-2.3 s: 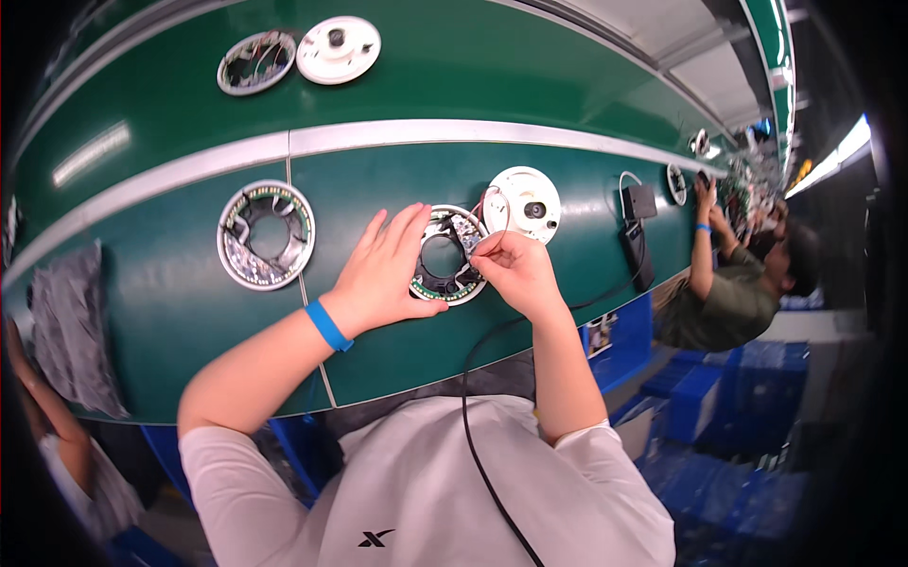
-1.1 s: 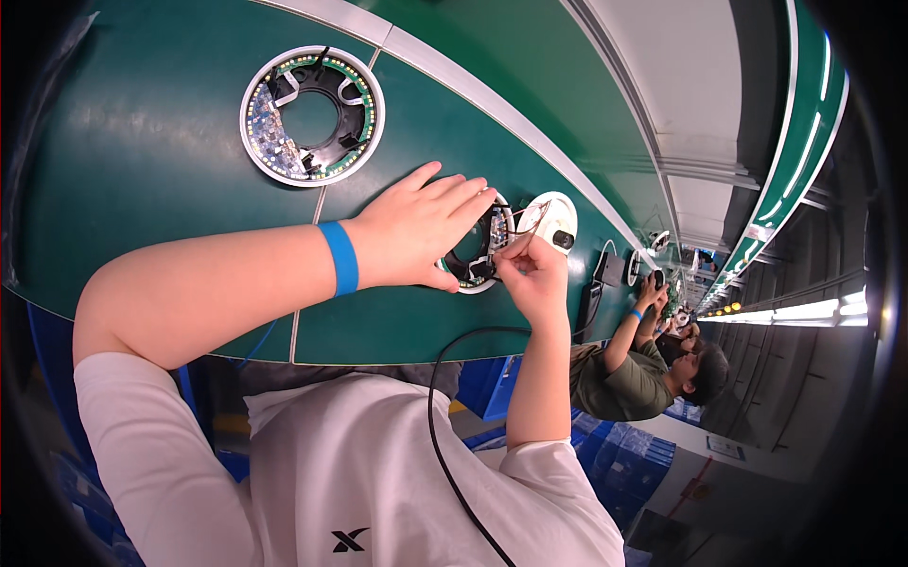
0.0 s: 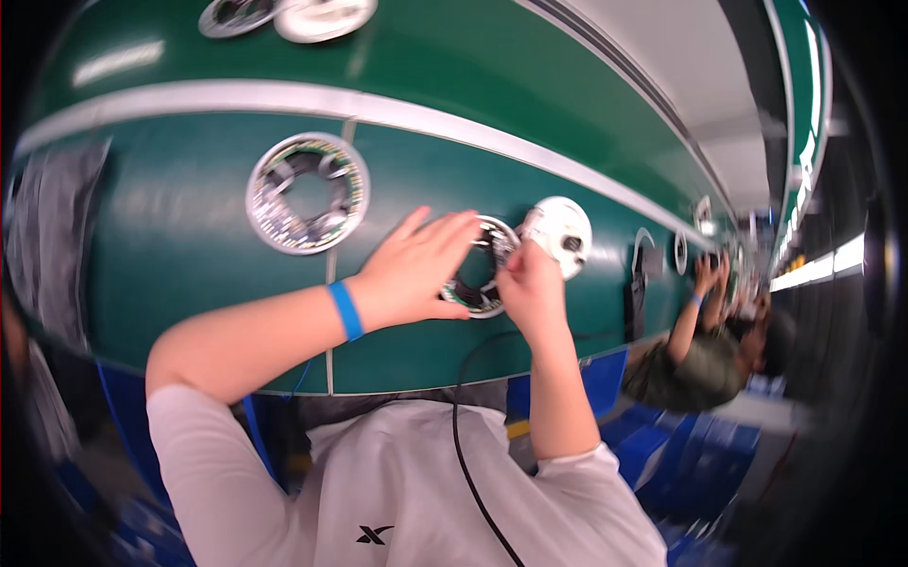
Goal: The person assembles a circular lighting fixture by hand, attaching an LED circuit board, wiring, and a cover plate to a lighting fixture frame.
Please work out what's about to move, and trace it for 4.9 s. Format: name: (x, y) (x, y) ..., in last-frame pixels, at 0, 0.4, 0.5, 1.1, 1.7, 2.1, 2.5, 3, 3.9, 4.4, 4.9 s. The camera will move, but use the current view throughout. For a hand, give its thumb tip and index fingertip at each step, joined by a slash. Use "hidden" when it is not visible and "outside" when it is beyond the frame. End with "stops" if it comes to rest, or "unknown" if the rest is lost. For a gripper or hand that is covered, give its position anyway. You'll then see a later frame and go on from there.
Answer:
ring-shaped fixture frame with LED board: (480, 266) (488, 269) (479, 270) (476, 186) (476, 73) (314, 15) stops
white round cover plate with wires: (558, 237) (558, 237) (541, 233) (526, 154) (506, 87) (368, 10) stops
ring-shaped fixture frame with LED board: (308, 193) (308, 193) (308, 193) (308, 193) (308, 193) (308, 193) (308, 193) (308, 193) (228, 171) (327, 204) (376, 232)
white round cover plate with wires: hidden hidden hidden hidden hidden hidden hidden hidden (506, 350) (536, 371) (618, 372)
left hand: (460, 311)/(473, 223) (433, 319)/(452, 200) (434, 319)/(452, 198) (456, 226)/(461, 125) (467, 101)/(438, 43) (448, 127)/(428, 78) (421, 285)/(441, 239) (227, 258)/(175, 225) (204, 192)/(193, 136) (311, 148)/(322, 124) (344, 240)/(326, 151)
right hand: (504, 268)/(511, 265) (535, 259)/(550, 262) (543, 259)/(556, 257) (547, 185)/(545, 187) (543, 113)/(539, 122) (541, 159)/(540, 150) (660, 300)/(663, 288) (520, 349)/(520, 349) (518, 362)/(517, 366) (545, 384)/(545, 387) (629, 399)/(627, 400)

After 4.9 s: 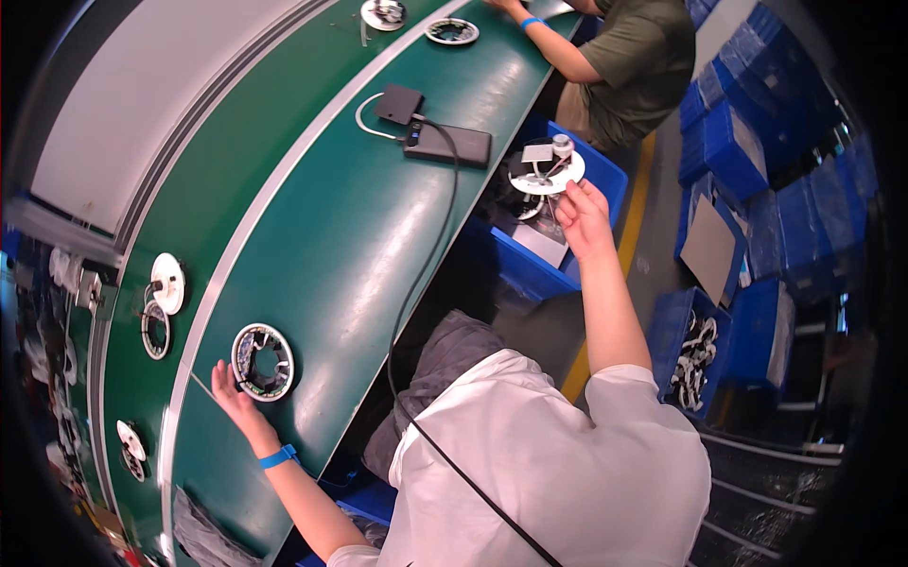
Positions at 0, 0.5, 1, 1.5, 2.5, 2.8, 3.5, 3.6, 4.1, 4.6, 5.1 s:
ring-shaped fixture frame with LED board: (263, 361) (276, 351) (286, 346) (316, 336) (314, 342) (313, 342) (313, 340) (315, 341) (316, 339) (320, 337) (322, 311)
white round cover plate with wires: (548, 172) (365, 201) (337, 210) stops
left hand: (240, 391)/(214, 365) (295, 373)/(237, 349) (299, 369)/(243, 342) (307, 363)/(248, 326) (335, 389)/(322, 377) (333, 386)/(322, 369) (328, 355)/(329, 337) (329, 354)/(331, 336) (333, 347)/(331, 333) (334, 337)/(331, 332) (302, 315)/(287, 309)
right hand: (570, 181)/(570, 185) (358, 235)/(369, 222) (314, 264)/(312, 228) (321, 303)/(315, 289) (330, 311)/(320, 301) (331, 311)/(322, 301) (330, 312)/(325, 304) (330, 313)/(325, 305) (331, 309)/(326, 302) (335, 310)/(331, 302) (344, 288)/(338, 275)

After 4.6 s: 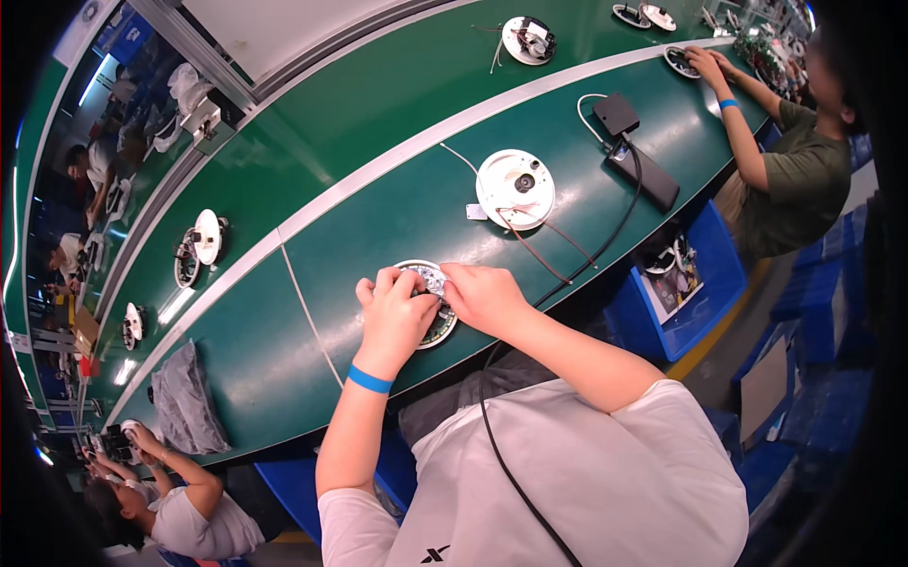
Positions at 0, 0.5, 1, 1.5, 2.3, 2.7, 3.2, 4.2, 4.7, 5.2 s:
ring-shaped fixture frame with LED board: (420, 303) (432, 278) (434, 280) (440, 280) (444, 280) stops
left hand: (433, 308)/(433, 303) (414, 274)/(401, 261) (432, 333)/(426, 240) (441, 324)/(425, 237) unknown
right hand: (449, 283)/(449, 274) (469, 266)/(469, 249) (554, 245)/(554, 229) (543, 202)/(536, 195) (494, 205)/(495, 215) (493, 207)/(499, 215) (490, 230)/(499, 237) (468, 241)/(478, 239) (471, 240)/(484, 235) (469, 242)/(484, 230)

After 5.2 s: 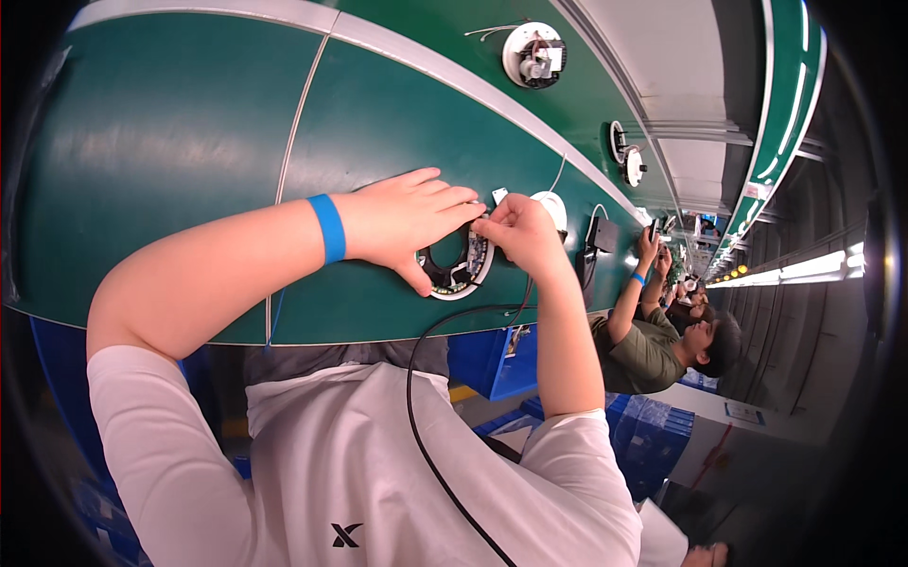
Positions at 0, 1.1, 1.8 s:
right hand: (474, 226)/(493, 229) (523, 332)/(523, 333) (545, 330)/(545, 326)

